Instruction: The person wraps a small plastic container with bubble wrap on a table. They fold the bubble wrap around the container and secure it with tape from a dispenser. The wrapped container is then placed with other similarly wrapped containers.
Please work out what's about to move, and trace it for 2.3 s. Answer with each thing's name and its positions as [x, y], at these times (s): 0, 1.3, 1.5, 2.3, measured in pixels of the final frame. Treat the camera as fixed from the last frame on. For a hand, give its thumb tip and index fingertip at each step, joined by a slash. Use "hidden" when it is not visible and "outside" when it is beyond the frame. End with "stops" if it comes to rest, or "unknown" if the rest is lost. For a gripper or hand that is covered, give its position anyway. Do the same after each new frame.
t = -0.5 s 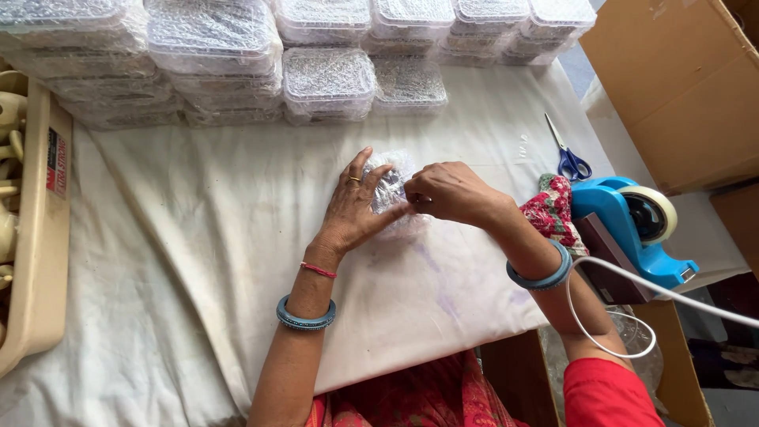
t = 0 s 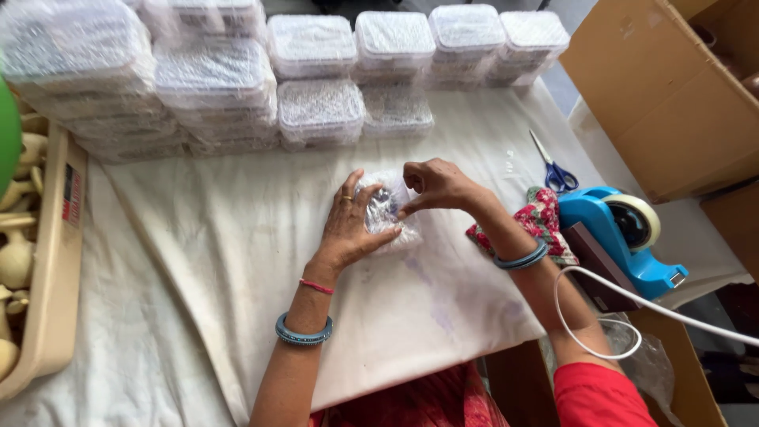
left hand: [400, 234]/[379, 186] [342, 183]/[344, 168] [352, 183]/[348, 168] [353, 186]/[357, 175]
right hand: [401, 215]/[416, 187] [406, 180]/[397, 165] [408, 174]/[404, 157] [407, 169]/[398, 159]

